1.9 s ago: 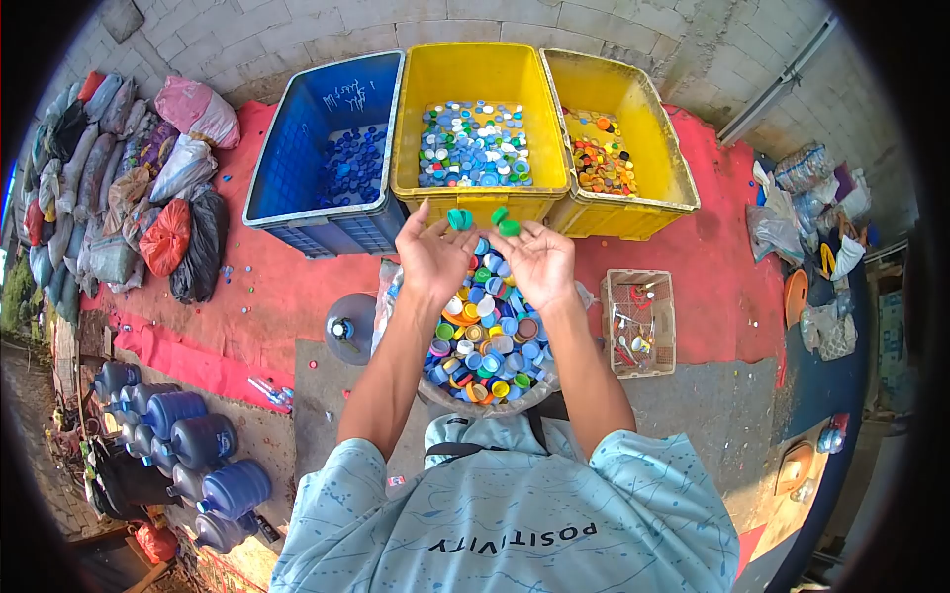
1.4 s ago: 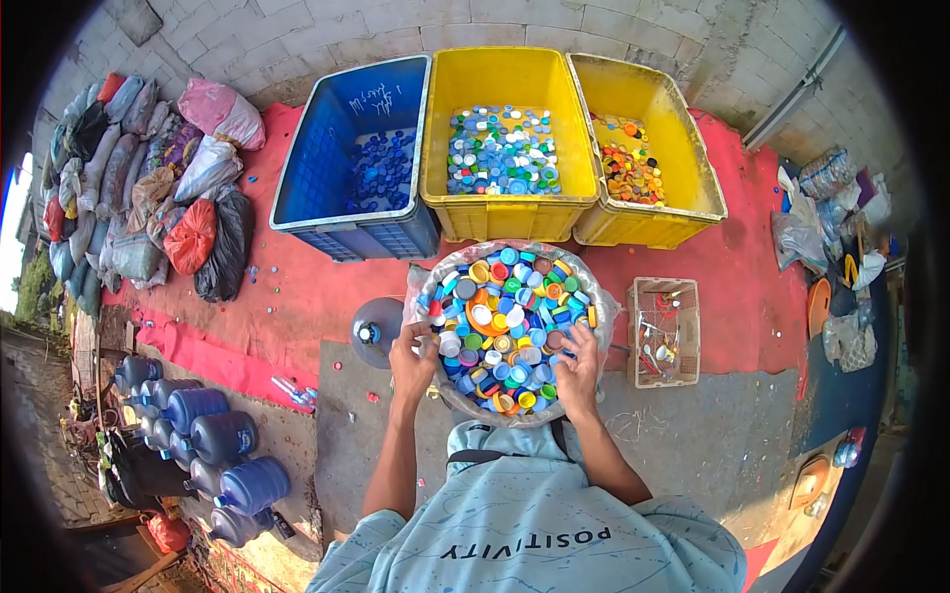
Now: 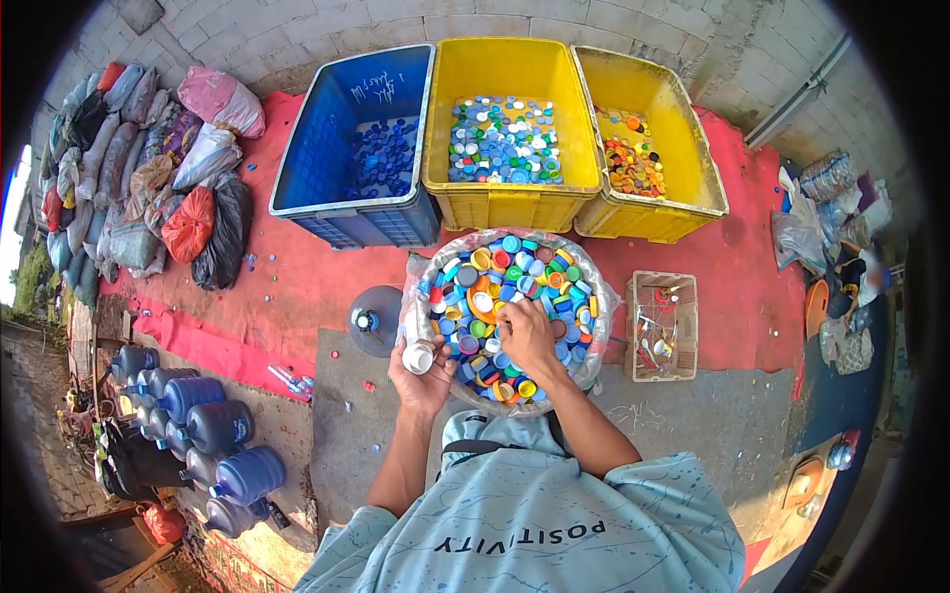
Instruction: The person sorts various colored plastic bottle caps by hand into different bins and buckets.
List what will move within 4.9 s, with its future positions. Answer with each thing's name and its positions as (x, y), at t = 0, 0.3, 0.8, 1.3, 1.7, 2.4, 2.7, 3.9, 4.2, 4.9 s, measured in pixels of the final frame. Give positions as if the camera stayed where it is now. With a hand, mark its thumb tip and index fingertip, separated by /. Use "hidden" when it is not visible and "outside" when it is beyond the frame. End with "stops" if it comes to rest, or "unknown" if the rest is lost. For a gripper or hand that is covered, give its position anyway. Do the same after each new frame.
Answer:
white plastic spout cap: (419, 357) (416, 368) (453, 357) (472, 365) (499, 357) (626, 352) (707, 338) (656, 341) stops
white bottle caps: hidden hidden hidden (497, 300) (507, 324) (577, 329) (571, 337) (420, 352) (423, 368) hidden
white bottle caps: hidden hidden hidden hidden hidden hidden hidden (493, 343) (507, 342) (546, 342)
left hand: (399, 338)/(427, 347) (397, 354)/(412, 349) (446, 338)/(453, 339) (466, 339)/(476, 335) (498, 318)/(505, 322) (573, 327)/(572, 326) (569, 337)/(570, 331) (413, 331)/(415, 327) (416, 340)/(418, 343) (436, 280)/(437, 269)
right hand: (503, 325)/(503, 316) (495, 309)/(487, 301) (496, 308)/(486, 302) (506, 304)/(508, 307) (521, 333)/(522, 319) (635, 360)/(633, 350) (698, 357)/(698, 351) (499, 349)/(507, 340) (483, 348)/(498, 334) (562, 330)/(540, 326)

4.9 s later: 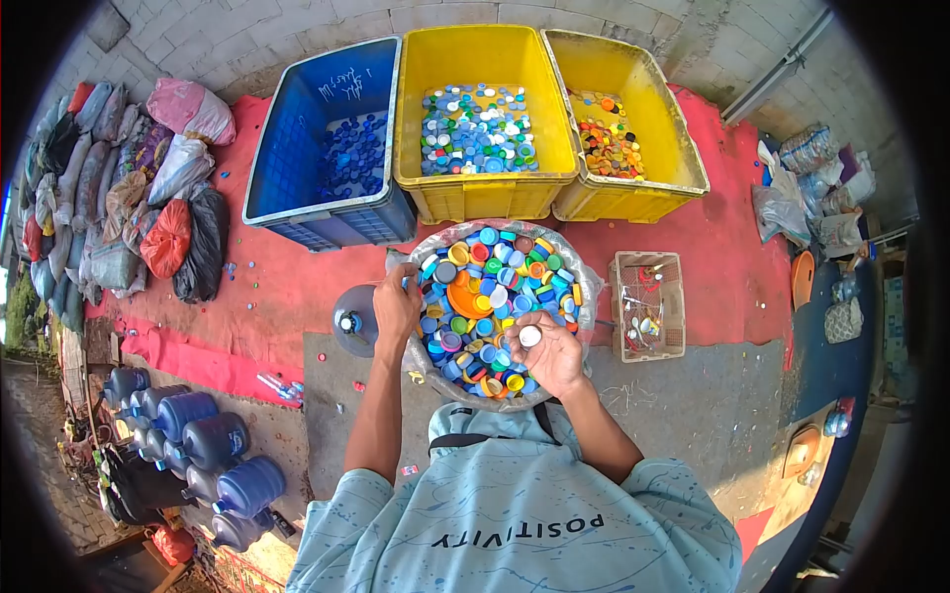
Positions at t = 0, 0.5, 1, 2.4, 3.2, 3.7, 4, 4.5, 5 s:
white bottle caps: hidden hidden (427, 267) (407, 350) hidden hidden hidden (433, 313) (474, 368)
white bottle caps: (530, 337) (529, 342) (566, 322) (522, 344) (510, 345) (512, 344) (509, 348) (511, 347) (505, 340)
left hand: (414, 280)/(414, 269) (422, 266)/(425, 248) (428, 266)/(425, 257) (402, 320)/(407, 320) (421, 313)/(412, 291) (417, 314)/(414, 296) (420, 315)/(417, 308) (446, 320)/(430, 304) (478, 350)/(481, 332)
right hand: (545, 323)/(523, 321) (541, 332)/(524, 327) (580, 304)/(565, 309) (519, 345)/(523, 336) (503, 344)/(503, 335) (507, 344)/(506, 336) (501, 348)/(501, 339) (498, 346)/(499, 337) (517, 328)/(507, 317)

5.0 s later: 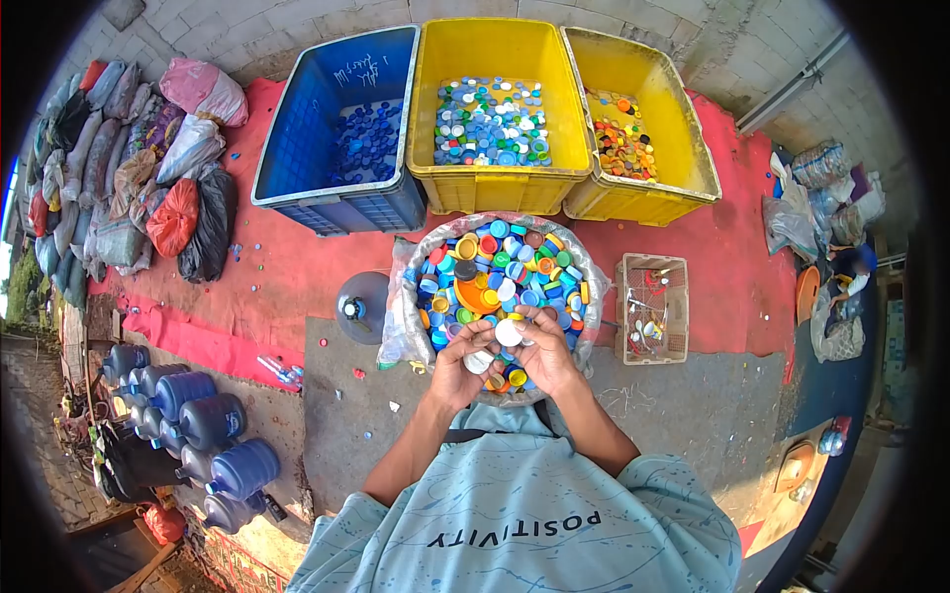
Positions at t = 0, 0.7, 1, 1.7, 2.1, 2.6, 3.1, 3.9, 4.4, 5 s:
white bottle caps: (478, 360) (491, 327) (506, 152) hidden hidden hidden hidden hidden hidden hidden
white bottle caps: (511, 334) (545, 331) (553, 146) hidden hidden hidden hidden hidden hidden hidden
large orange lid: (475, 294) (475, 294) (475, 294) (475, 294) (475, 294) (475, 294) (475, 294) (490, 321) stops
left hand: (483, 343)/(487, 325) (478, 310)/(498, 305) (451, 143)/(486, 161) (414, 309)/(427, 324) (435, 317)/(434, 316) (454, 328)/(446, 316) (471, 325)/(474, 296) (477, 351)/(482, 341) (465, 355)/(472, 351) (463, 351)/(468, 348)
right hand: (523, 323)/(514, 311) (554, 312)/(545, 310) (603, 171)/(568, 160) (568, 329)/(573, 313) (554, 328)/(558, 309) (561, 338)/(561, 306) (553, 337)/(556, 308) (524, 320)/(520, 293) (507, 328)/(501, 304) (512, 312)/(510, 286)

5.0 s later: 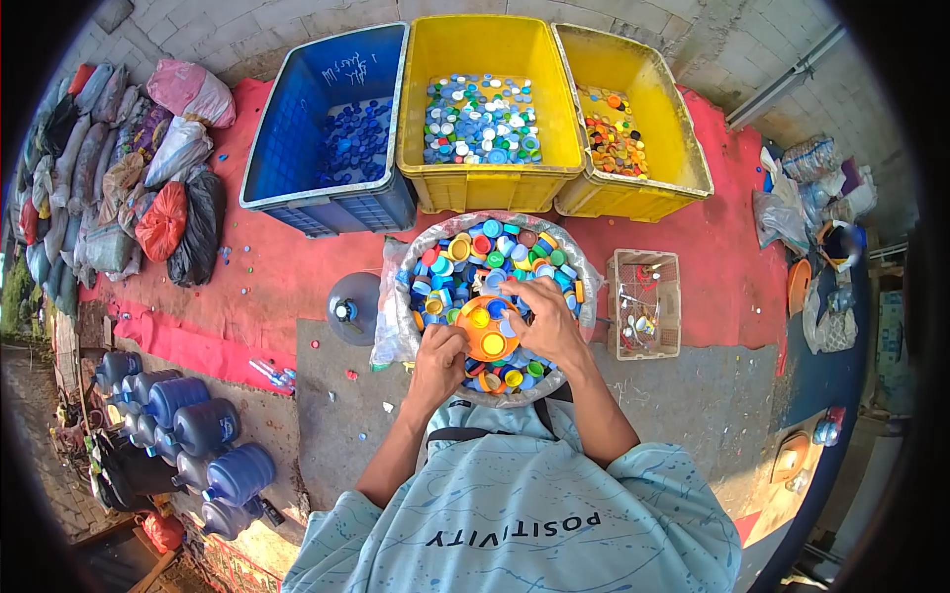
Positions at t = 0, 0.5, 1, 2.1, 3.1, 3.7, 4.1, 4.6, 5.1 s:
large orange lid: (488, 328) (489, 328) (482, 327) (490, 325) hidden (616, 123) stops
left hand: (459, 353)/(465, 350) (459, 352)/(466, 348) (455, 351)/(461, 349) (462, 350)/(467, 348) (501, 313)/(491, 307) (451, 304)/(445, 303) (492, 311)/(481, 303) (513, 303)/(499, 294) (493, 301)/(499, 291)
right hand: (509, 313)/(506, 286) (519, 290)/(524, 270) (514, 330)/(504, 305) (537, 304)/(558, 267) (656, 176)/(652, 169) (567, 304)/(574, 291) (553, 297)/(557, 287) (568, 310)/(571, 298) (558, 307)/(569, 286)

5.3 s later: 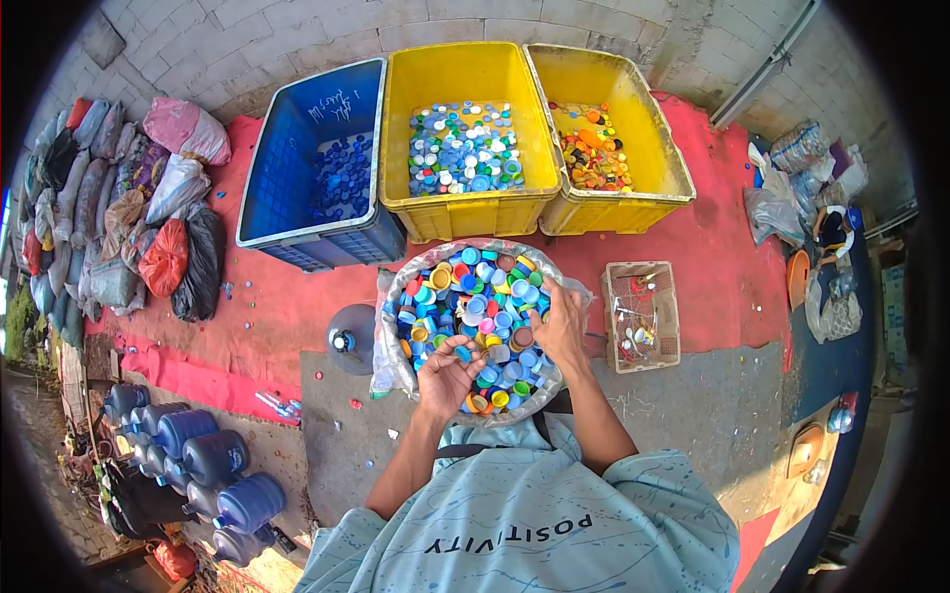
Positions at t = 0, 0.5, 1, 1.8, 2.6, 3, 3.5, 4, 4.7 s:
light blue bottle caps: (462, 353) hidden hidden (472, 338) hidden hidden hidden (438, 369) (433, 378)
light blue bottle caps: hidden hidden hidden hidden hidden (565, 327) (532, 339) (495, 370) (481, 379)
clear plastic cap: hidden hidden hidden hidden hidden (554, 304) (521, 323) (482, 352) (460, 365)
left hand: (454, 351)/(463, 337) (480, 342)/(472, 343) (518, 304)/(526, 270) (466, 311)/(475, 309) (461, 357)/(454, 365) (470, 378)/(466, 358) (459, 366)/(458, 359) (466, 360)/(455, 364) (452, 364)/(448, 362)
right hand: (534, 313)/(547, 277) (533, 309)/(546, 271) (557, 338)/(558, 323) (557, 309)/(566, 298) (553, 297)/(553, 276) (563, 308)/(555, 293) (537, 330)/(524, 318) (495, 366)/(473, 338) (469, 353)/(452, 356)

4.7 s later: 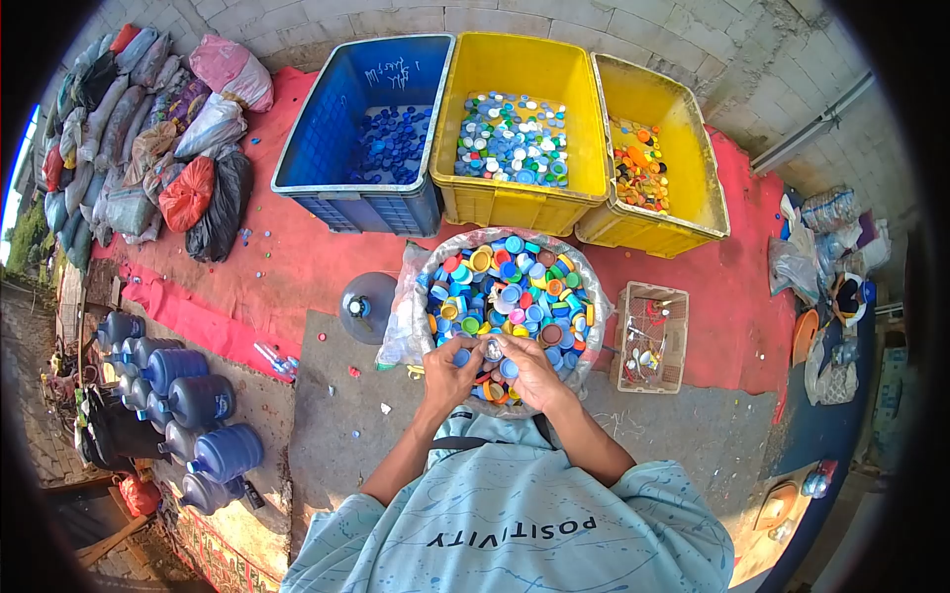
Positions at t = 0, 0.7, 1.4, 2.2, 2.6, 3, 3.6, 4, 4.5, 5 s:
light blue bottle caps: (462, 357) (389, 370) (457, 333) hidden hidden hidden hidden hidden hidden hidden
light blue bottle caps: (509, 368) (500, 352) (517, 329) hidden hidden hidden hidden hidden hidden hidden
clear plastic cap: (491, 350) (416, 365) hidden hidden hidden hidden hidden hidden hidden hidden
pale blue bottle cap: hidden hidden hidden hidden hidden hidden (570, 335) (573, 343) (554, 342) (547, 342)
left hand: (484, 347)/(479, 345) (417, 362)/(411, 366) (453, 304)/(462, 306) (442, 296)/(457, 320) (447, 338)/(449, 344) (473, 336)/(464, 329) (505, 305)/(494, 285) (509, 297)/(504, 281) (489, 302)/(489, 293) (492, 319)/(483, 290)
right hand: (503, 339)/(484, 339) (504, 331)/(489, 331) (531, 332)/(515, 310) (559, 321)/(563, 310) (531, 328)/(541, 316) (533, 324)/(540, 316) (587, 337)/(574, 320) (596, 332)/(582, 330) (575, 319)/(563, 327) (560, 320)/(551, 323)

